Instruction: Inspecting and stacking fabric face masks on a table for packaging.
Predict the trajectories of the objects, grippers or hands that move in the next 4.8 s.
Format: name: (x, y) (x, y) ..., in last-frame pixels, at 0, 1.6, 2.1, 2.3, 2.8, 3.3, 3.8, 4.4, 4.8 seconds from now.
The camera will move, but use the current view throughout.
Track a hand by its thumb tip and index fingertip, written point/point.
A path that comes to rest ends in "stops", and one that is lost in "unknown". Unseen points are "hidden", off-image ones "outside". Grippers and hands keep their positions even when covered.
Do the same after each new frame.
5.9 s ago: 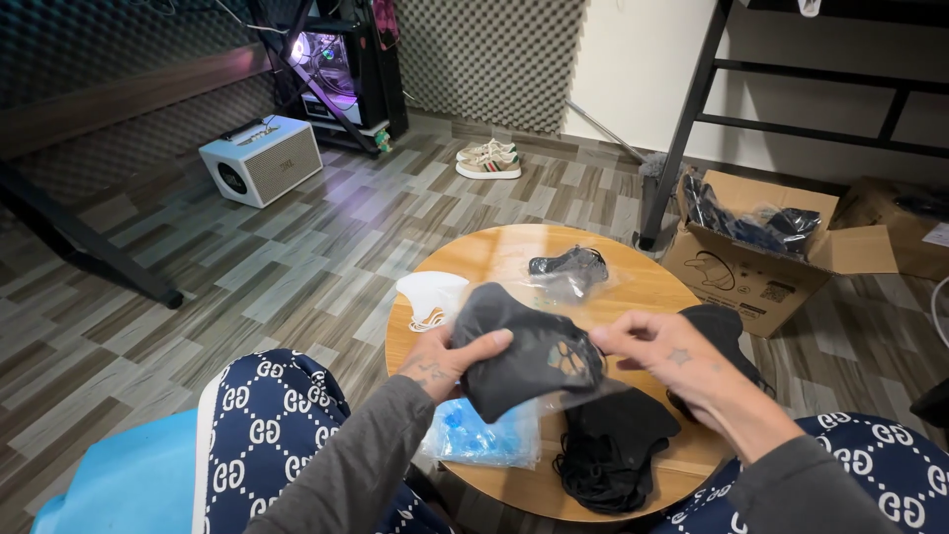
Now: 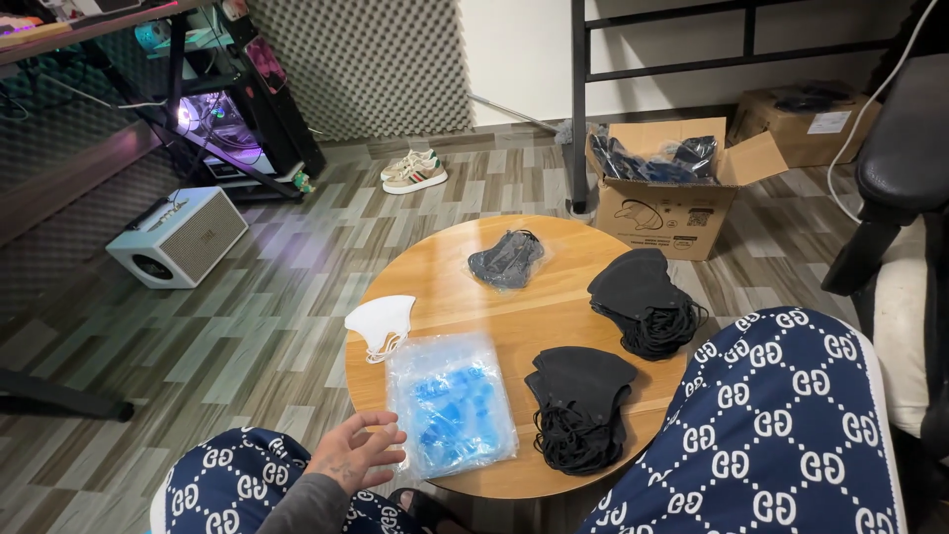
thick stack of black masks: hidden hidden hidden hidden (819, 306) (514, 348) (533, 358) (553, 365) (574, 394)
left hand: (394, 422)/(395, 420) (398, 422)/(398, 423) (392, 420)/(396, 415) (391, 411)/(394, 408) (443, 325)/(457, 324) (449, 274)/(482, 316) (494, 331)/(467, 337) (572, 430)/(524, 293) (569, 419)/(501, 320)

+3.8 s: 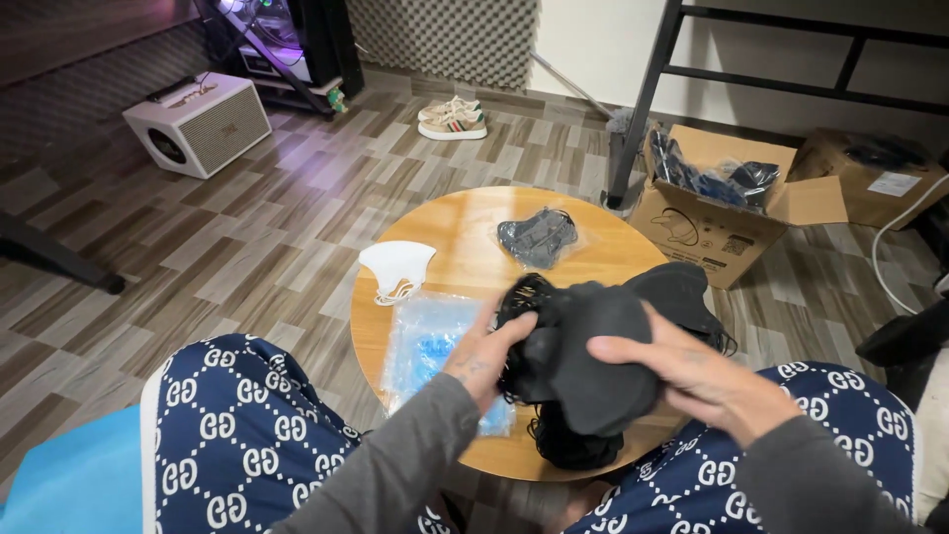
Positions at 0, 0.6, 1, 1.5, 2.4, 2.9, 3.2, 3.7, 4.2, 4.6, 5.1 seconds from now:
thick stack of black masks: (586, 353) (620, 381) (655, 421) (644, 381) (601, 368) (588, 371) stops
black fabric face mask: hidden hidden hidden hidden hidden (635, 344) (568, 370) (478, 359) (473, 355) (465, 349) hidden
black fabric face mask: hidden hidden hidden hidden hidden hidden hidden hidden (620, 349) (647, 341) (500, 362)
left hand: (541, 312)/(499, 309) (598, 434)/(582, 279) (618, 428)/(545, 301) (616, 385)/(568, 363) (524, 353)/(489, 342) (488, 347)/(486, 339) (538, 332)/(544, 317) (463, 343)/(461, 350) (459, 339)/(457, 342) (446, 332)/(449, 339) (450, 308)/(485, 337)
right hand: (579, 347)/(590, 298) (597, 352)/(574, 308) (611, 391)/(587, 336) (604, 363)/(609, 340) (610, 359)/(623, 322) (641, 319)/(643, 306) (569, 321)/(556, 319) (627, 345)/(639, 307) (631, 351)/(641, 327) (654, 306)/(654, 306) (508, 324)/(515, 318)

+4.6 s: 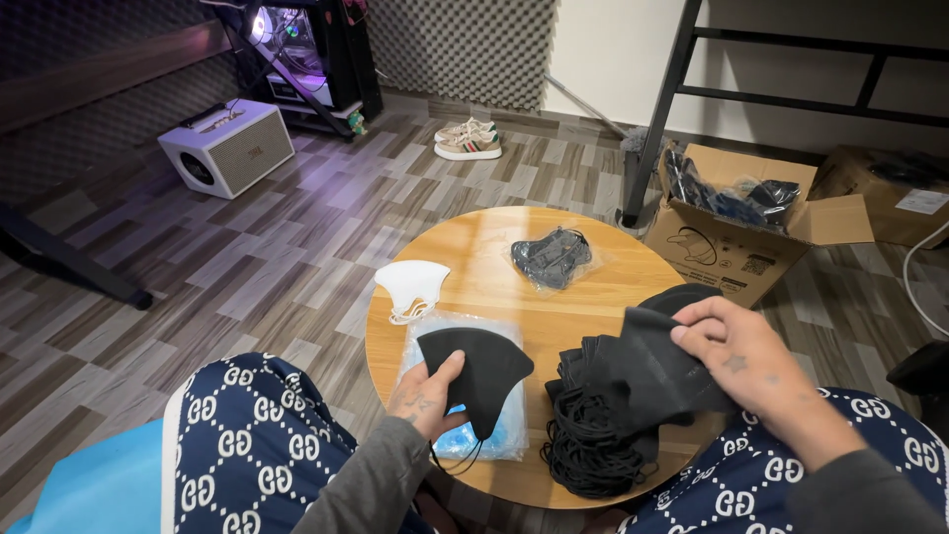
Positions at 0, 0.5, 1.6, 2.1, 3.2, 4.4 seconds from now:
black fabric face mask: (664, 368) (514, 385) (522, 402) (514, 389) (488, 391) hidden
black fabric face mask: hidden hidden hidden hidden (629, 380) (518, 399)
left hand: (461, 354)/(464, 360) (464, 331)/(500, 360) (474, 338)/(487, 334) (490, 354)/(502, 369) (457, 357)/(468, 368) (470, 341)/(504, 371)
right hand: (671, 333)/(671, 331) (522, 348)/(529, 341) (523, 351)/(514, 372) (543, 343)/(539, 343) (634, 388)/(657, 355) (522, 356)/(530, 356)

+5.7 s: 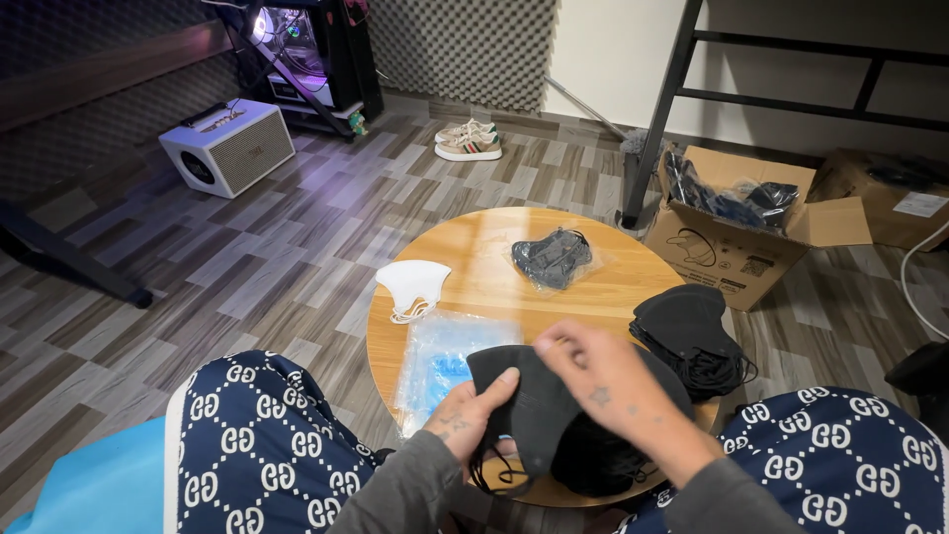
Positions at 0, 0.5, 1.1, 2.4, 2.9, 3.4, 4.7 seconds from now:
black fabric face mask: (531, 398) (491, 383) (490, 384) hidden hidden hidden hidden
black fabric face mask: hidden (628, 377) (637, 375) (516, 393) (516, 389) (522, 393) (496, 374)
left hand: (516, 368)/(529, 385) (469, 362)/(467, 376) (468, 363)/(475, 375) (493, 364)/(504, 360) (466, 336)/(486, 362) (465, 342)/(481, 332) (479, 357)/(478, 366)
right hand: (543, 343)/(540, 358) (647, 395)/(668, 360) (662, 383)/(675, 366) (529, 351)/(536, 351) (530, 341)/(531, 338) (536, 349)/(531, 371) (647, 391)/(666, 355)

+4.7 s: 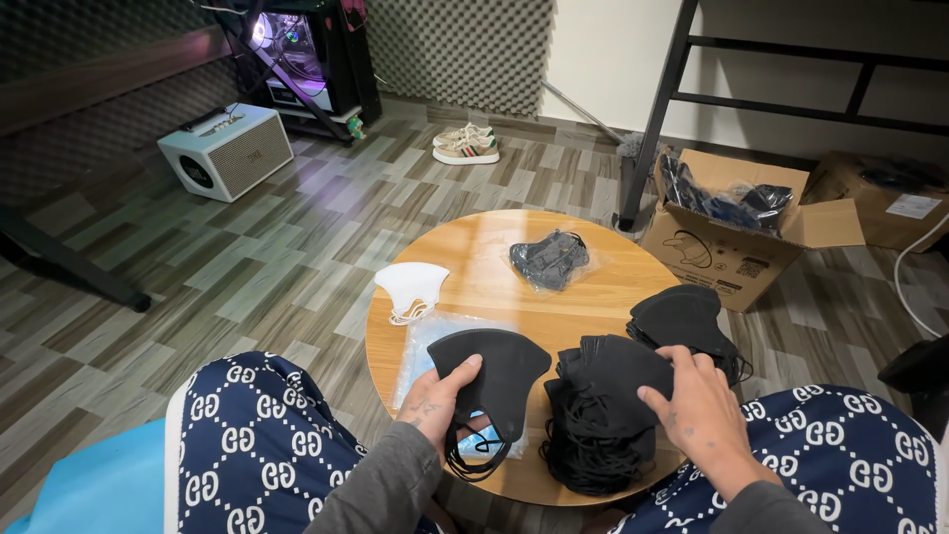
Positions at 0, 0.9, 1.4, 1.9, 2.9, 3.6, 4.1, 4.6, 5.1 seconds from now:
black fabric face mask: (626, 377) (531, 386) (526, 385) (538, 391) (532, 396) (502, 382) (502, 379) (494, 372) hidden
black fabric face mask: hidden hidden hidden hidden hidden (624, 378) (631, 375) (587, 409) (527, 384)
left hand: (477, 356)/(476, 366) (497, 354)/(505, 358) (477, 324)/(517, 358) (473, 333)/(499, 321) (520, 367)/(527, 386) (481, 360)/(487, 371) (479, 356)/(482, 370) (479, 351)/(487, 354) (503, 351)/(518, 347)
right hand: (644, 391)/(662, 355) (545, 350)/(543, 349) (542, 347)/(549, 339) (553, 331)/(541, 356) (535, 344)/(532, 367) (635, 392)/(656, 351) (647, 382)/(663, 357) (587, 354)/(577, 369) (535, 340)/(545, 342)

